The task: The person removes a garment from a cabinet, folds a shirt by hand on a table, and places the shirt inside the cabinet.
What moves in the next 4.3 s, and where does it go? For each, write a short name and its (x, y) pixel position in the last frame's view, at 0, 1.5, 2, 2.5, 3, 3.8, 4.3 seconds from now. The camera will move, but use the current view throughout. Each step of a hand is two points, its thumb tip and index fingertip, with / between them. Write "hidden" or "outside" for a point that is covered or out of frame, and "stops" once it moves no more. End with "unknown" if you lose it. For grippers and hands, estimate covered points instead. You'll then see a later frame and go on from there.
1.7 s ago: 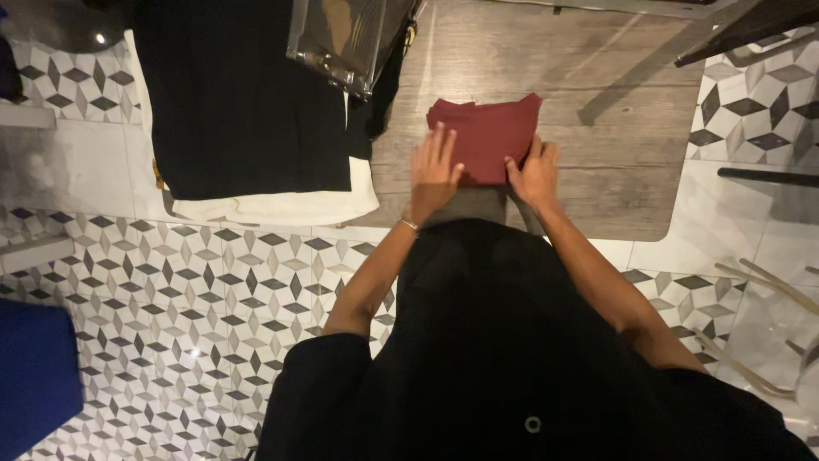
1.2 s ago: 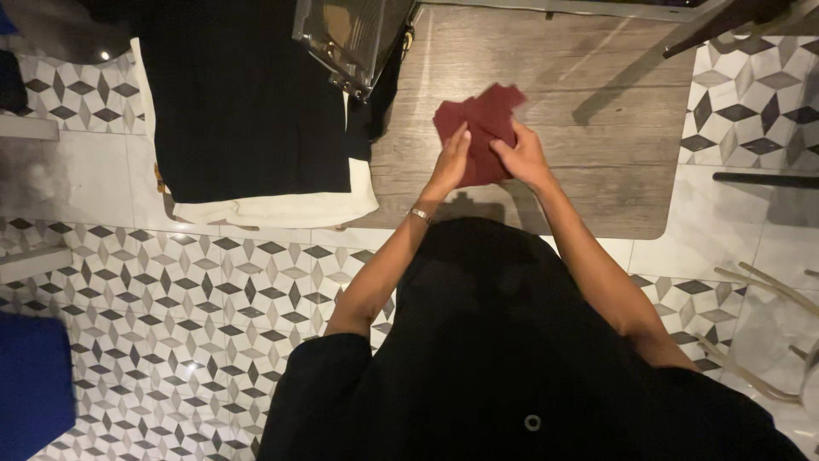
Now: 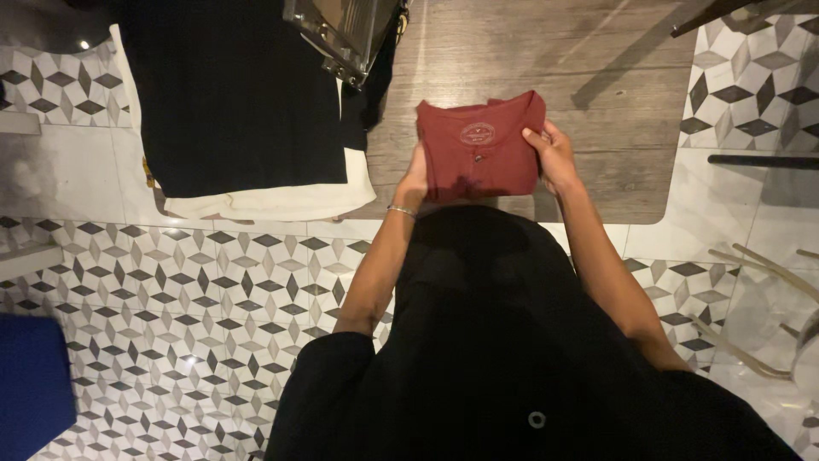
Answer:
left hand: (420, 126)/(458, 132) (431, 188)/(427, 186) (435, 172)/(429, 174) (435, 160)/(430, 163) (430, 145)/(428, 146) (425, 121)/(421, 117) (468, 161)/(462, 122)
right hand: (526, 131)/(522, 117) (518, 184)/(521, 184) (523, 166)/(525, 164) (524, 151)/(528, 151) (525, 136)/(526, 139) (528, 117)/(530, 113) (471, 165)/(484, 120)

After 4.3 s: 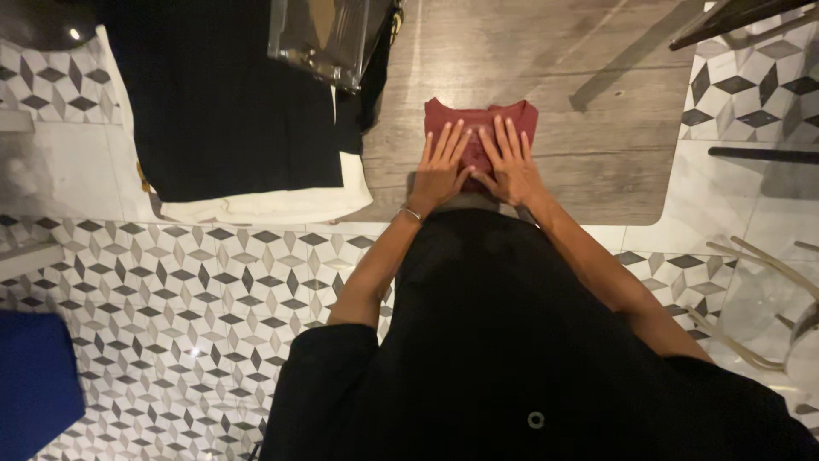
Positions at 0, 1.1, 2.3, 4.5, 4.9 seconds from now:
dark red buttoned shirt: (480, 145) (479, 141) (459, 129) outside outside
left hand: (474, 168)/(468, 129) (443, 148)/(423, 146) (429, 150)/(409, 151) outside outside
right hand: (477, 171)/(490, 125) outside (598, 117)/(589, 127) outside outside

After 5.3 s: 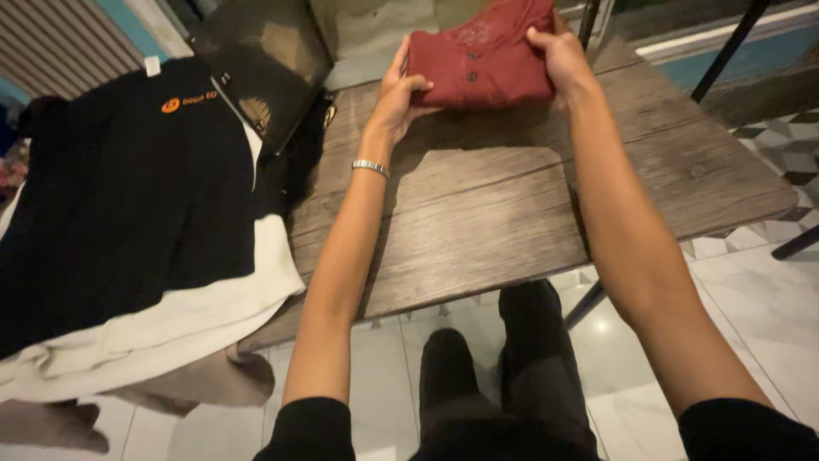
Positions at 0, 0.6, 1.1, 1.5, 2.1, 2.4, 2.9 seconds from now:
dark red buttoned shirt: (479, 64) (483, 6) outside outside outside outside (524, 0)
left hand: (428, 82)/(410, 36) (436, 19)/outside outside outside (489, 13)/outside (485, 25)/outside (489, 20)/outside
right hand: (532, 28)/outside outside outside outside outside outside outside

